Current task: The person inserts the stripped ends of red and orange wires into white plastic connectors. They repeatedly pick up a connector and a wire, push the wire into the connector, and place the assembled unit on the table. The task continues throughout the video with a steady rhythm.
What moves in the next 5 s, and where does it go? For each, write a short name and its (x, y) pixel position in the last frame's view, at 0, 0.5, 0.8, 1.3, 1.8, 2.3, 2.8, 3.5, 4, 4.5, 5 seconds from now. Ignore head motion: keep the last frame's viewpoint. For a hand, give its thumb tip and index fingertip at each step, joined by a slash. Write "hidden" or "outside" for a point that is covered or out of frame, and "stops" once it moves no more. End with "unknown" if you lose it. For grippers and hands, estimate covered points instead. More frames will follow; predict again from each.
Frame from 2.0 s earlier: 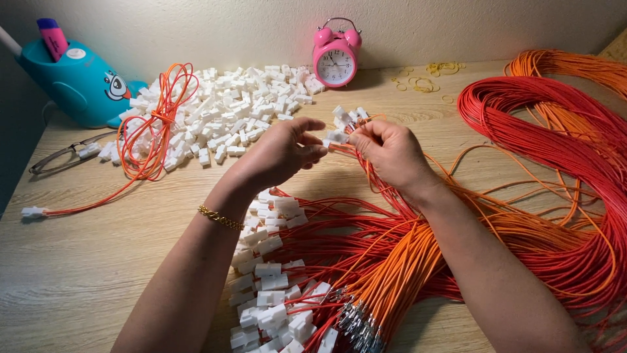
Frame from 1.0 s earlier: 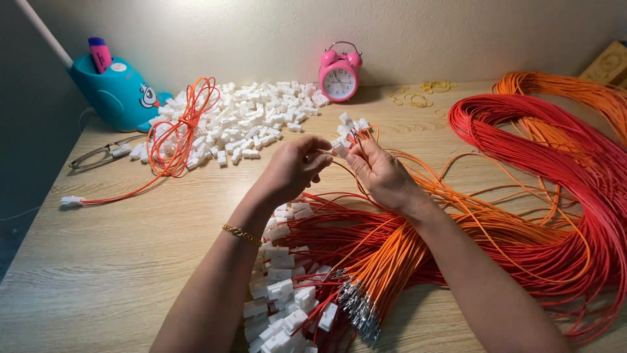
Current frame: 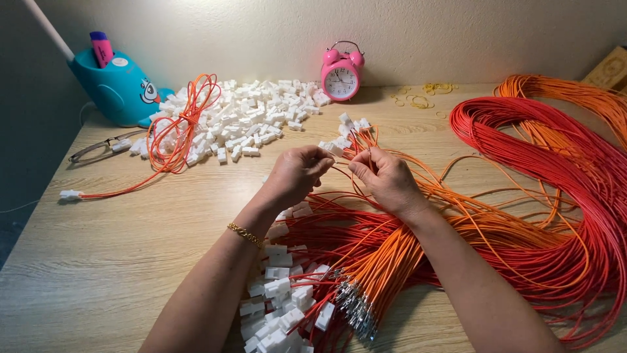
white connector on red wire: (326, 159) (328, 157) (327, 157) (327, 156) (325, 155) (332, 159) (335, 161) (335, 161) (338, 160) (339, 160) (345, 162)
left hand: (328, 162)/(332, 160) (329, 156)/(331, 147) (326, 153)/(334, 148) (320, 153)/(330, 144) (319, 153)/(326, 143) (328, 156)/(334, 147) (331, 158)/(336, 149) (331, 156)/(337, 148) (334, 157)/(337, 149) (335, 158)/(338, 150) (337, 161)/(339, 152)

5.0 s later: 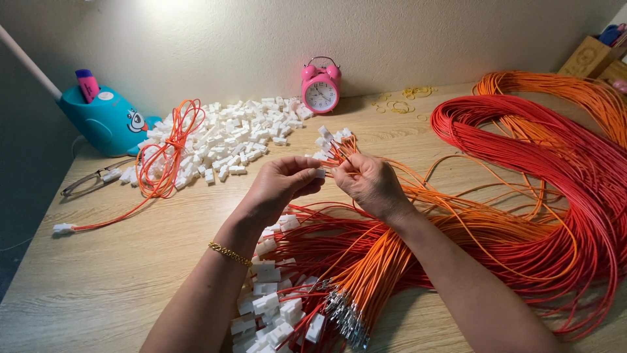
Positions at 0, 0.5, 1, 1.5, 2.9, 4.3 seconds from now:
white connector on red wire: (325, 172) (318, 171) (323, 176) (305, 162) hidden hidden
orange wire with metal terminal: (335, 171) (331, 170) (330, 175) (321, 166) hidden hidden
orange wire with metal terminal: (348, 160) (355, 163) (352, 167) (341, 167) (334, 163) (335, 165)
left hand: (318, 171)/(320, 162) (317, 169)/(319, 159) (323, 176)/(324, 167) (296, 196)/(297, 184) (306, 164)/(307, 157) (302, 168)/(310, 155)
right hand: (336, 172)/(338, 175) (333, 171)/(333, 177) (329, 174)/(331, 182) (329, 170)/(324, 168) (329, 172)/(330, 183) (338, 170)/(340, 168)

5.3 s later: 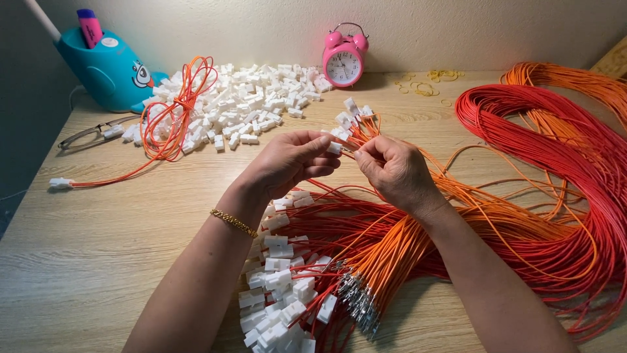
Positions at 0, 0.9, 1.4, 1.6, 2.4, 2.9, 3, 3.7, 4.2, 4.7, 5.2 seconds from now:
white connector on red wire: (334, 148) (347, 155) (326, 135) (326, 135) hidden hidden hidden hidden hidden hidden hidden
left hand: (330, 138)/(336, 140) (345, 147)/(346, 149) (314, 130)/(313, 123) (310, 141)/(308, 133) (322, 148)/(324, 150) (322, 151)/(322, 147) (323, 152)/(324, 149) (315, 144)/(324, 140) stops
right hand: (360, 154)/(360, 159) (359, 155)/(357, 163) (369, 149)/(368, 133) (332, 190)/(330, 188) (351, 163)/(353, 161) (350, 175)/(350, 165) (341, 213)/(341, 211) (344, 150)/(342, 149) (351, 156)/(353, 158) (352, 157)/(354, 163) (347, 155)/(348, 161)

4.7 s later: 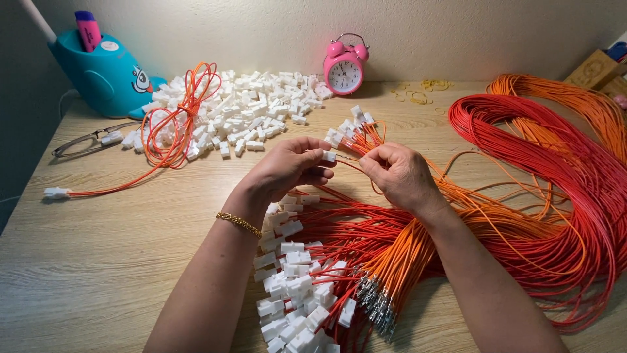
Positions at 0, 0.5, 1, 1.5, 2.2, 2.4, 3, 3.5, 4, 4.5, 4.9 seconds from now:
left hand: (322, 152)/(330, 148) (326, 154)/(335, 149) (331, 154)/(339, 147) (335, 150)/(343, 145) (340, 155)/(343, 145) (340, 154)/(343, 146) (343, 154)/(344, 148) (342, 152)/(342, 147) stops

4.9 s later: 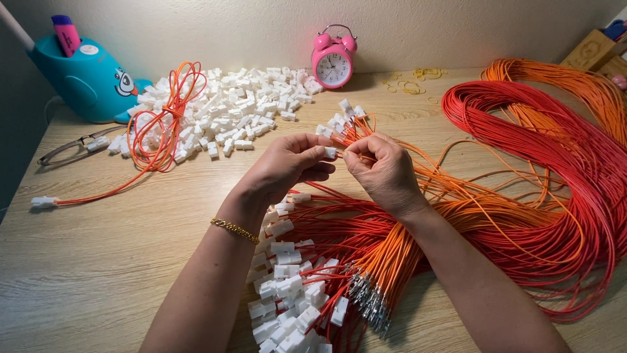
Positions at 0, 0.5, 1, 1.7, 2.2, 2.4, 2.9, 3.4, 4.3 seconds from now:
white connector on red wire: hidden hidden hidden hidden hidden hidden (284, 167) (312, 152) (324, 159)
orange wire with metal terminal: hidden hidden hidden hidden hidden hidden (379, 257) (371, 158) (348, 158)
left hand: (327, 148)/(332, 143) (321, 146)/(329, 141) (320, 147)/(328, 142) (332, 150)/(336, 146) (286, 169)/(289, 151) (286, 170)/(290, 169) (288, 170)/(287, 167) (309, 154)/(314, 145) (337, 151)/(329, 160)
right hand: (347, 155)/(349, 153) (350, 153)/(350, 149) (351, 155)/(352, 154) (348, 153)/(347, 153) (339, 184)/(336, 182) (365, 221)/(369, 220) (380, 262)/(380, 255) (383, 161)/(376, 162) (351, 161)/(355, 156)

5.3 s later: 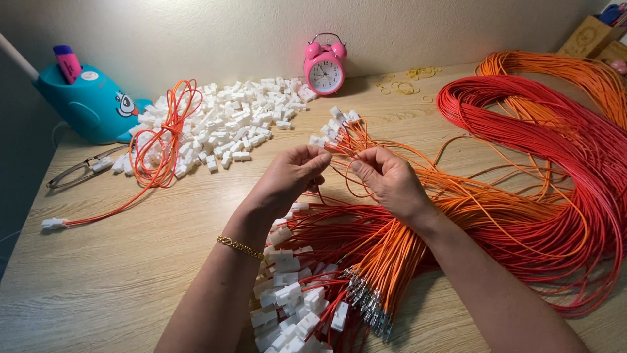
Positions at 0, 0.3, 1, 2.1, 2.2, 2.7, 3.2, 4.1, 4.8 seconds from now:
left hand: (331, 156)/(328, 159) (313, 165)/(331, 148) (320, 149)/(326, 141) (316, 149)/(318, 136) (318, 153)/(318, 135) (322, 159)/(322, 136) stops
right hand: (350, 161)/(350, 163) (352, 164)/(354, 170) (349, 168)/(349, 171) (358, 163)/(359, 166) (358, 162)/(359, 166) (356, 164)/(359, 168) (358, 163)/(360, 173) (362, 158)/(362, 173) (364, 158)/(367, 175)

